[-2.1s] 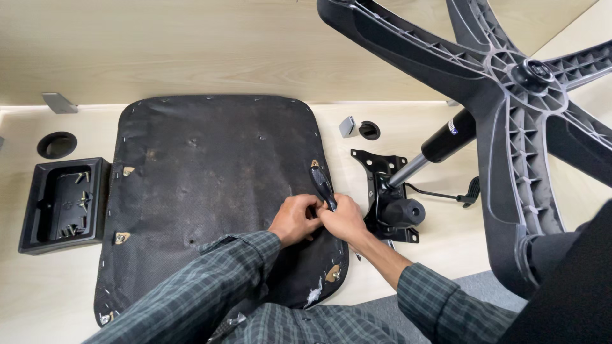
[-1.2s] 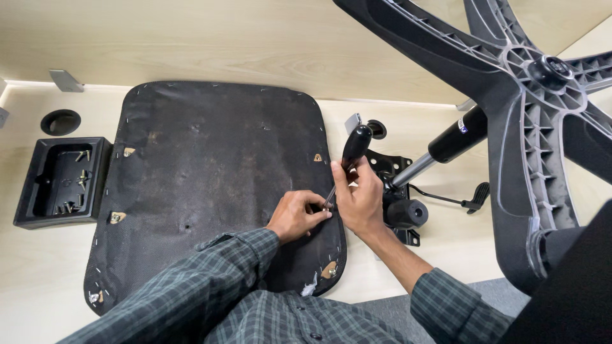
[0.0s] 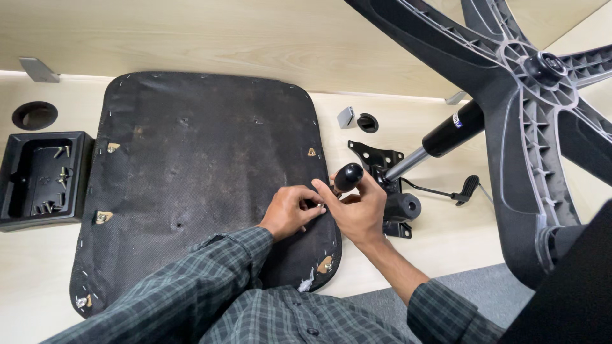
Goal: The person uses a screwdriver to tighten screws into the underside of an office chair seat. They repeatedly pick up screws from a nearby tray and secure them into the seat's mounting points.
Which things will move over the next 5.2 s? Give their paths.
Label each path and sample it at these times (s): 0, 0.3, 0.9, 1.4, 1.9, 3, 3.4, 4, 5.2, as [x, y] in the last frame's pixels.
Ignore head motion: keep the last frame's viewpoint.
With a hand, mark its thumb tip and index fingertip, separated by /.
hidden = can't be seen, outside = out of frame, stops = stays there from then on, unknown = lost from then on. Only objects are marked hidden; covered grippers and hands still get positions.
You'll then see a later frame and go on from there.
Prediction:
black-handled screwdriver: [344, 183] [332, 171] [350, 177] [342, 176] [343, 164] [321, 164] [320, 161] [321, 184] [343, 191]
right hand: [318, 184]/[333, 181] [315, 182]/[323, 172] [323, 177]/[338, 174] [320, 180]/[333, 177] [329, 175]/[335, 154] [315, 178]/[326, 158] [313, 179]/[326, 157] [325, 191]/[327, 174] [321, 205]/[335, 204]

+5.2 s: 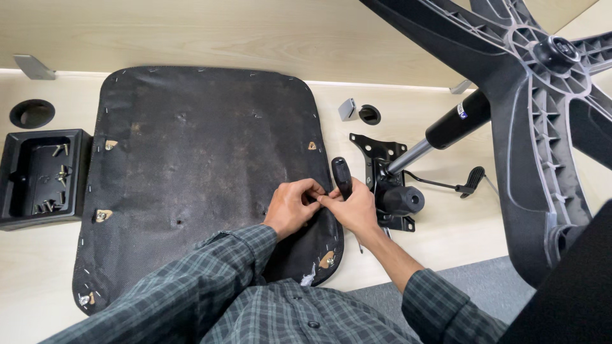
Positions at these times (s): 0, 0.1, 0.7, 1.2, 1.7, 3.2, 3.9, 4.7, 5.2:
black-handled screwdriver: [344, 185] [346, 188] [351, 190] [354, 171] [355, 169] [342, 175] [337, 165] [339, 163] [334, 165]
right hand: [322, 200]/[336, 199] [324, 201]/[336, 202] [327, 198]/[336, 197] [337, 168]/[341, 169] [339, 164]/[341, 169] [317, 178]/[335, 171] [324, 178]/[323, 164] [322, 177]/[336, 172] [320, 179]/[334, 174]

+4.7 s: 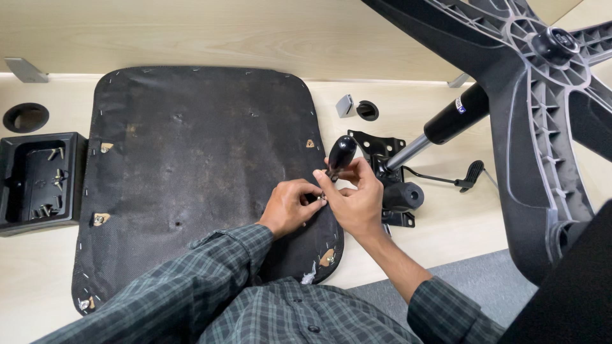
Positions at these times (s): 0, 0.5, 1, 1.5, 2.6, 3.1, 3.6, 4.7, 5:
black-handled screwdriver: [338, 161] [332, 163] [331, 159] [350, 162] [326, 155] [348, 163] [339, 172] [327, 180] [327, 180]
right hand: [321, 174]/[334, 169] [318, 177]/[332, 172] [319, 178]/[329, 168] [333, 173]/[330, 157] [319, 179]/[329, 157] [321, 173]/[334, 172] [327, 187]/[339, 196] [316, 196]/[328, 201] [317, 196]/[328, 200]

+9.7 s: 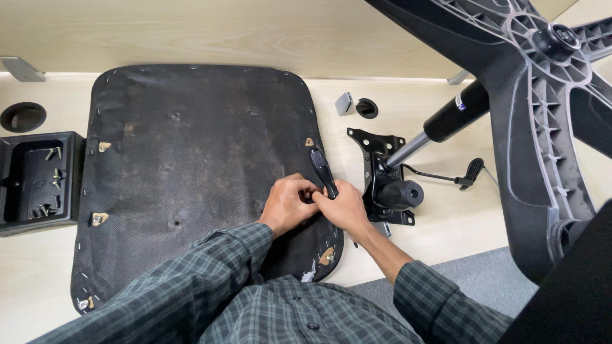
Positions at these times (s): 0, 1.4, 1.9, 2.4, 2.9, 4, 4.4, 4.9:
black-handled screwdriver: [326, 180] [326, 180] [339, 179] [335, 178] [348, 163] [342, 158] stops
right hand: [317, 195]/[327, 201] [315, 195]/[326, 201] [322, 192]/[330, 195] [322, 194]/[330, 199] [335, 164]/[334, 178] [323, 160]/[325, 165] [323, 170]/[324, 168] [324, 169]/[324, 158]

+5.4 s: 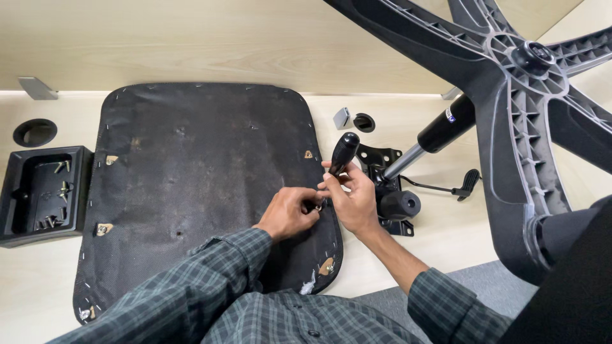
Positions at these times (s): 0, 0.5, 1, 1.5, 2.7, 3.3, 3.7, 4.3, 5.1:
black-handled screwdriver: [339, 161] [336, 158] [338, 158] [342, 168] [332, 157] [337, 167] [328, 177] [338, 176] [330, 179]
right hand: [324, 174]/[323, 164] [320, 179]/[323, 164] [326, 174]/[322, 161] [323, 182]/[323, 169] [318, 175]/[318, 169] [323, 184]/[318, 186] [316, 193]/[311, 183] [320, 190]/[315, 190] [316, 192]/[312, 194]

